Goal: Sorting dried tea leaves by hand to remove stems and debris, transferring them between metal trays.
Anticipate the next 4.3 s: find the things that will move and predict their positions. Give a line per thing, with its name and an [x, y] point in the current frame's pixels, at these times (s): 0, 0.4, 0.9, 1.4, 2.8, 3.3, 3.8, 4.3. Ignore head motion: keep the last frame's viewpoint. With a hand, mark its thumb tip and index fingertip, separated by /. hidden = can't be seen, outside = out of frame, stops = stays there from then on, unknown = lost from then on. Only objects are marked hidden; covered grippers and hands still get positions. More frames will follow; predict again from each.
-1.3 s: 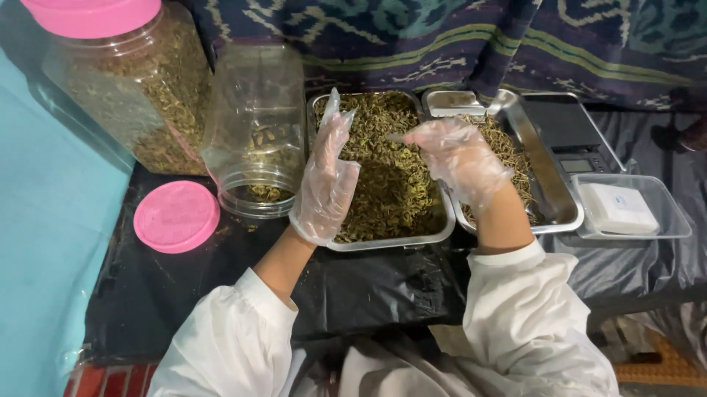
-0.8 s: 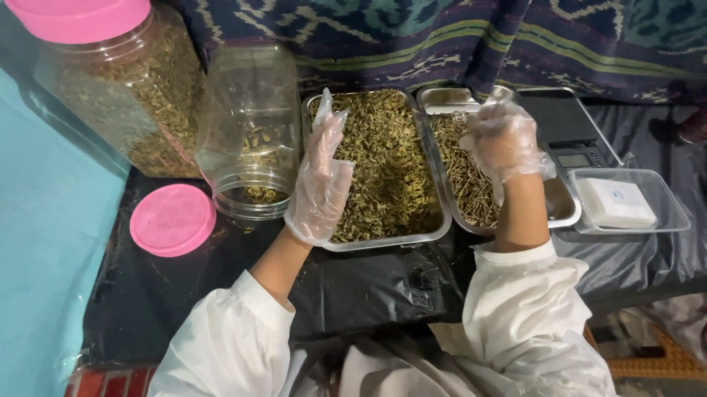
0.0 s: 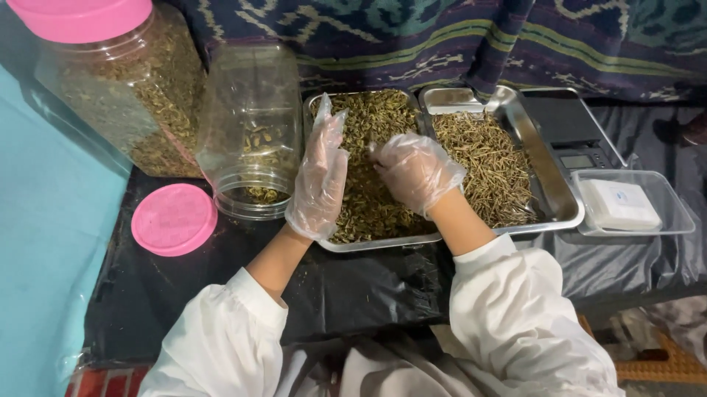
small dried tea stem with leaf: hidden hidden hidden hidden [414, 147] [419, 150] [423, 140] [371, 162]
left hand: [346, 154]/[332, 118] [338, 154]/[325, 118] [333, 147]/[331, 112] [330, 148]/[328, 111] [331, 148]/[333, 128] [337, 149]/[327, 118] [332, 142]/[340, 114] [376, 170]/[371, 163]
right hand: [377, 167]/[386, 163] [387, 157]/[391, 151] [504, 134]/[503, 117] [473, 124]/[465, 131] [414, 154]/[420, 155] [427, 157]/[420, 153] [421, 155]/[408, 149] [374, 180]/[374, 175]

